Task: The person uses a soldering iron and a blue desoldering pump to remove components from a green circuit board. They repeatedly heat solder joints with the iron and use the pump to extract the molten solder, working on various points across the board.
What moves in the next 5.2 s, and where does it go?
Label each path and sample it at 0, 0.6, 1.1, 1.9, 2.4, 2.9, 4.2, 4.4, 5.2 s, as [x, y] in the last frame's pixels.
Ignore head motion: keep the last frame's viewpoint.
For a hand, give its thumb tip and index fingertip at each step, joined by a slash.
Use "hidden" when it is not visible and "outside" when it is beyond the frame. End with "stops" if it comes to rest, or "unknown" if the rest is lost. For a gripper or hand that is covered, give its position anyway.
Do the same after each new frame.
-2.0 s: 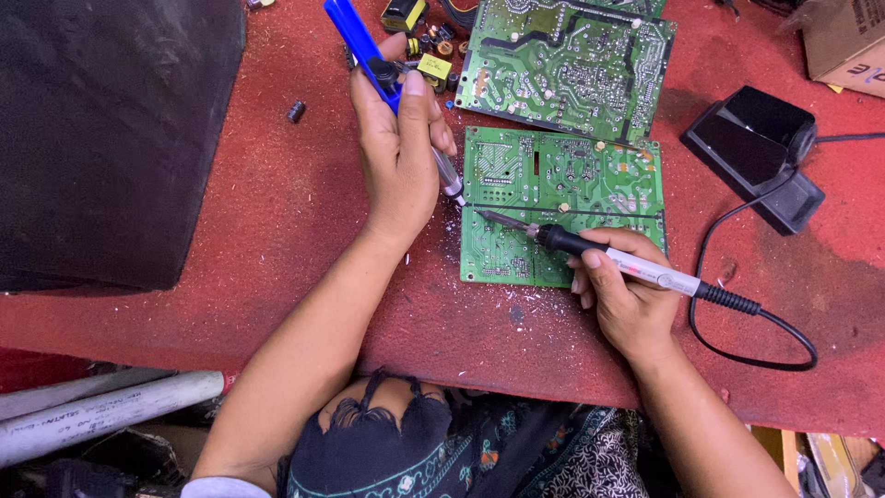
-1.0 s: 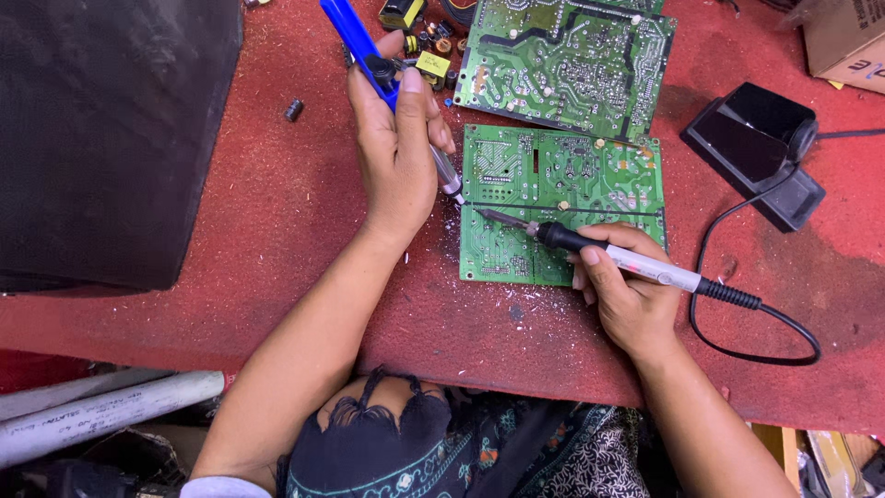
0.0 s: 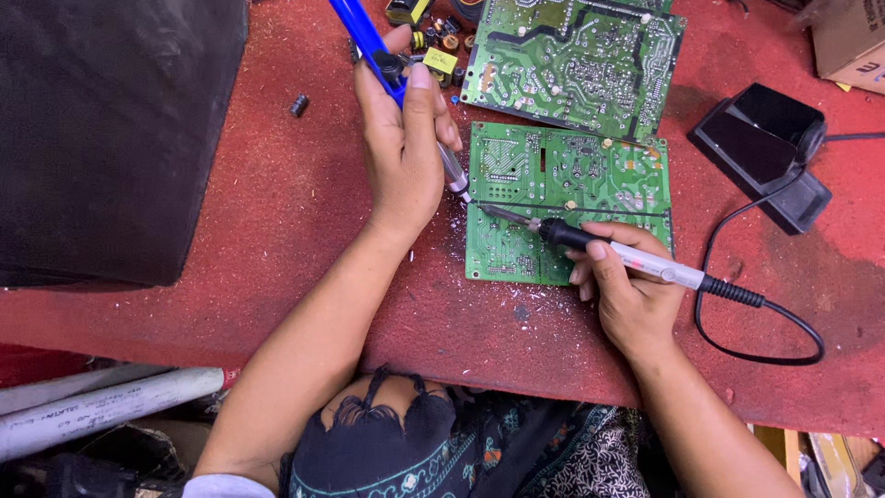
left hand: [417, 74]/[409, 38] [419, 76]/[408, 37] [398, 72]/[390, 41] [394, 74]/[377, 38] [393, 73]/[375, 38] [394, 72]/[379, 34] stops

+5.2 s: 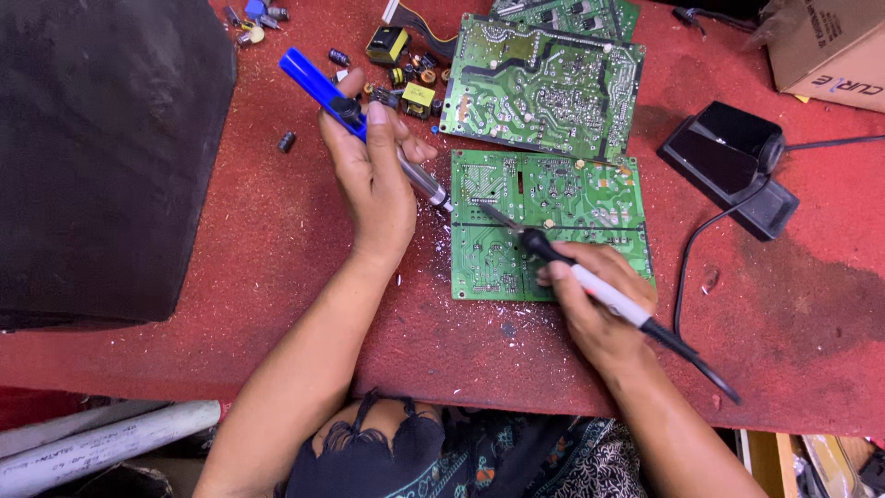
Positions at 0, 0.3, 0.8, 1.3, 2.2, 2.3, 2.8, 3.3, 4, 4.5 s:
black and white soldering iron: [575, 273] [580, 272] [644, 181] [622, 158] [611, 164] [623, 164] [631, 162] [636, 162] [613, 161] [612, 162]
right hand: [555, 264]/[558, 246] [559, 261]/[562, 243] [630, 161]/[605, 176] [599, 143]/[585, 161] [591, 148]/[578, 166] [602, 148]/[594, 170] [610, 148]/[598, 169] [614, 147]/[599, 165] [596, 144]/[583, 166] [594, 145]/[579, 166]

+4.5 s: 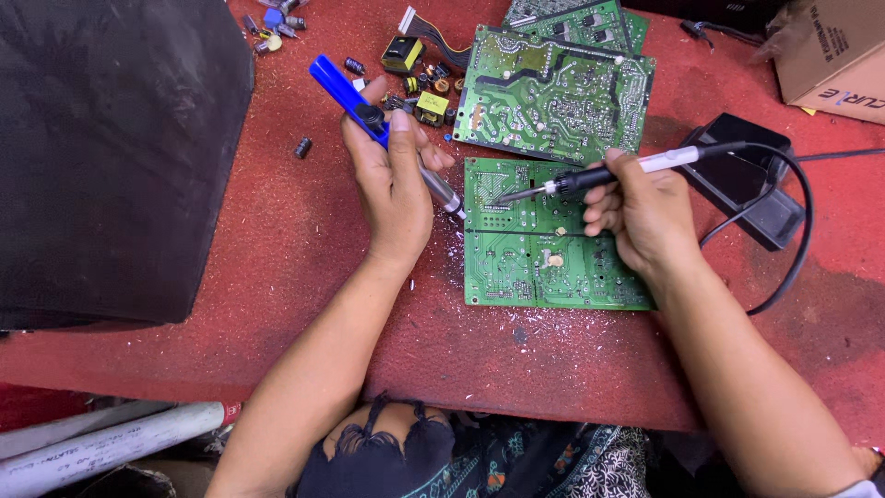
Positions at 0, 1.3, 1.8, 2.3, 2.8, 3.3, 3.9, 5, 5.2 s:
blue desoldering pump: [389, 140] [420, 124] [418, 127] [422, 129] [427, 130] stops
black and white soldering iron: [625, 169] [616, 257] [611, 262] [606, 265] [606, 265] [614, 258] stops
left hand: [397, 118]/[384, 87] [427, 103]/[405, 70] [428, 109]/[408, 75] [435, 112]/[412, 77] [440, 113]/[418, 76] stops
right hand: [608, 152]/[592, 172] [595, 244]/[594, 234] [588, 251]/[589, 238] [581, 256]/[586, 241] [582, 252]/[587, 241] [587, 247]/[592, 231] [587, 244]/[591, 229] [598, 238]/[592, 230] [599, 236]/[590, 232]

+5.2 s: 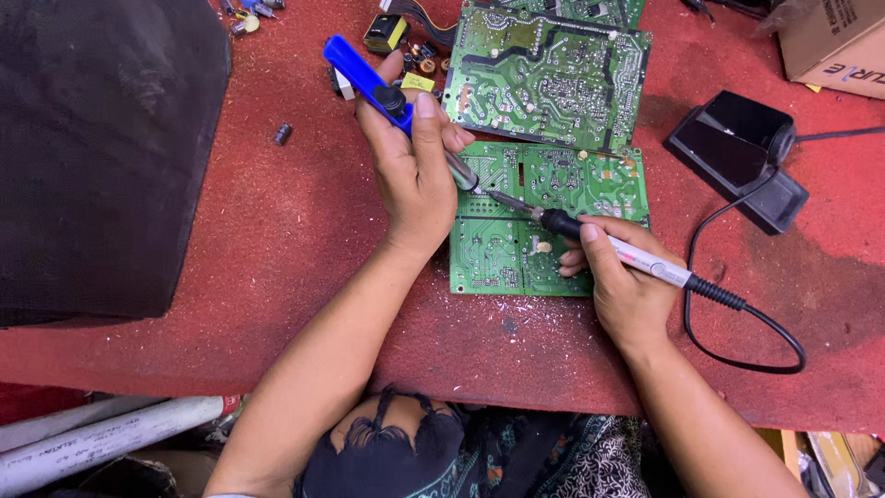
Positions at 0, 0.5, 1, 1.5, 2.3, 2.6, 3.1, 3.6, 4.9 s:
blue desoldering pump: [405, 118] [405, 119] [405, 120] [407, 121] [407, 120] [406, 121] [407, 121] [405, 121] [453, 106]
black and white soldering iron: [607, 243] [605, 246] [601, 253] [597, 257] [594, 262] [594, 262] [597, 263] [599, 259] [643, 246]
left hand: [419, 101]/[397, 62] [419, 104]/[397, 65] [419, 104]/[394, 64] [421, 106]/[401, 67] [425, 107]/[400, 65] [424, 109]/[397, 67] [422, 110]/[399, 69] [422, 108]/[401, 68] [482, 115]/[459, 59]
right hand: [589, 225]/[580, 221] [588, 225]/[581, 227] [582, 230]/[579, 241] [580, 233]/[580, 247] [576, 239]/[581, 250] [577, 240]/[581, 249] [580, 238]/[580, 250] [580, 235]/[580, 235] [627, 217]/[629, 224]

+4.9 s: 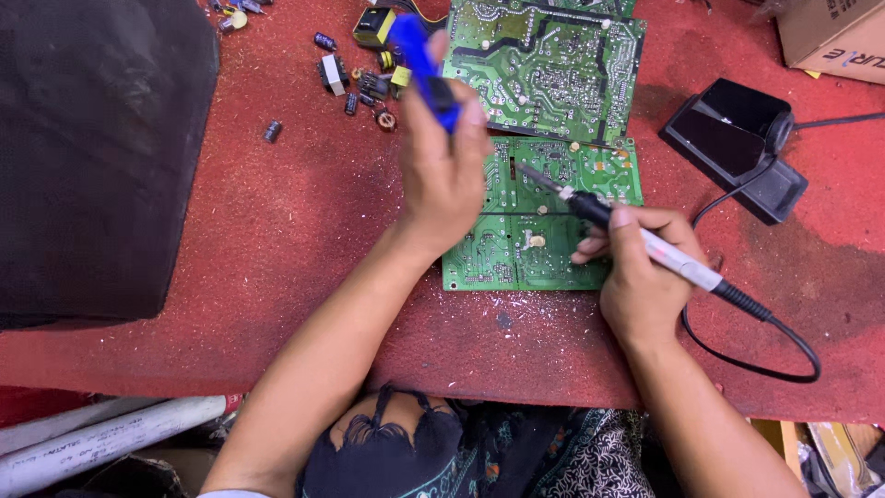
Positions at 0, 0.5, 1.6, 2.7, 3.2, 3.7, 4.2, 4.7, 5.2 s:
blue desoldering pump: [440, 100] [330, 102] [360, 110] [387, 116] [398, 118] [400, 119] [426, 112] [372, 94] [332, 88]
black and white soldering iron: [637, 239] [610, 240] [596, 247] [585, 258] [585, 258] [588, 255] [620, 243] [609, 242] [601, 245]
left hand: [470, 108]/[444, 51] [296, 96]/[357, 91] [333, 86]/[352, 43] [373, 100]/[386, 55] [388, 106]/[398, 59] [388, 107]/[402, 61] [438, 107]/[444, 63] [404, 82]/[389, 27] [331, 64]/[313, 24]
right hand: [621, 210]/[623, 217] [590, 218]/[590, 221] [573, 227]/[576, 224] [559, 241]/[568, 233] [557, 242]/[567, 231] [561, 235]/[572, 229] [600, 216]/[602, 226] [586, 219]/[588, 224] [577, 223]/[582, 222]

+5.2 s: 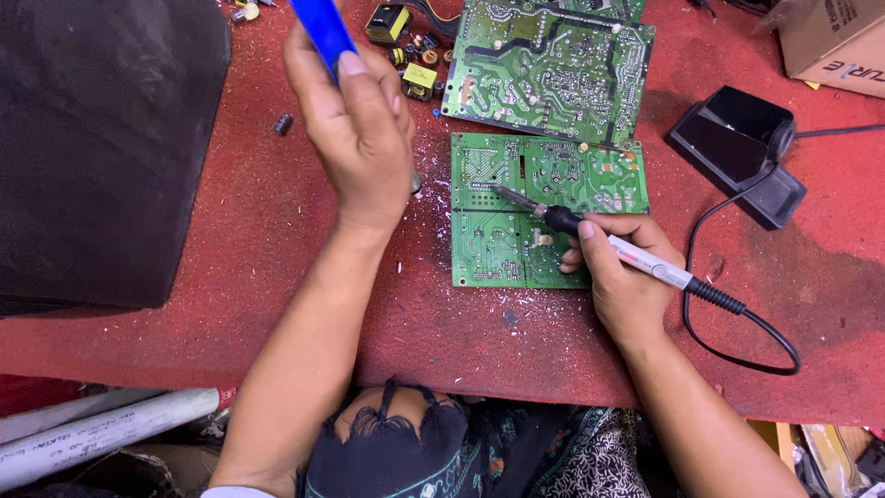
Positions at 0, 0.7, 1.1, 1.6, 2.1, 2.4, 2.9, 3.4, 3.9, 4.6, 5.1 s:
blue desoldering pump: [354, 80] [382, 93] [393, 97] [383, 94] [391, 100] [408, 106] [429, 110] [541, 101] [348, 97] [387, 89] [415, 91]
black and white soldering iron: [608, 245] [605, 244] [599, 250] [599, 251] [598, 252] [599, 250] [605, 248] [652, 229] [620, 238] [612, 236] [607, 241]
left hand: [355, 56]/[338, 16] [373, 72]/[379, 32] [391, 77]/[398, 34] [378, 76]/[385, 36] [382, 86]/[391, 42] [396, 92]/[408, 46] [423, 96]/[439, 50] [556, 106]/[533, 28] [272, 35]/[366, 89] [360, 49]/[377, 36] [412, 74]/[416, 31]
right hand: [586, 222]/[590, 222] [581, 223]/[586, 220] [575, 229]/[582, 228] [574, 228]/[583, 227] [572, 228]/[581, 231] [574, 226]/[582, 231] [583, 224]/[586, 233] [642, 201]/[640, 212] [600, 212]/[597, 224] [590, 213]/[592, 223] [585, 220]/[588, 223]

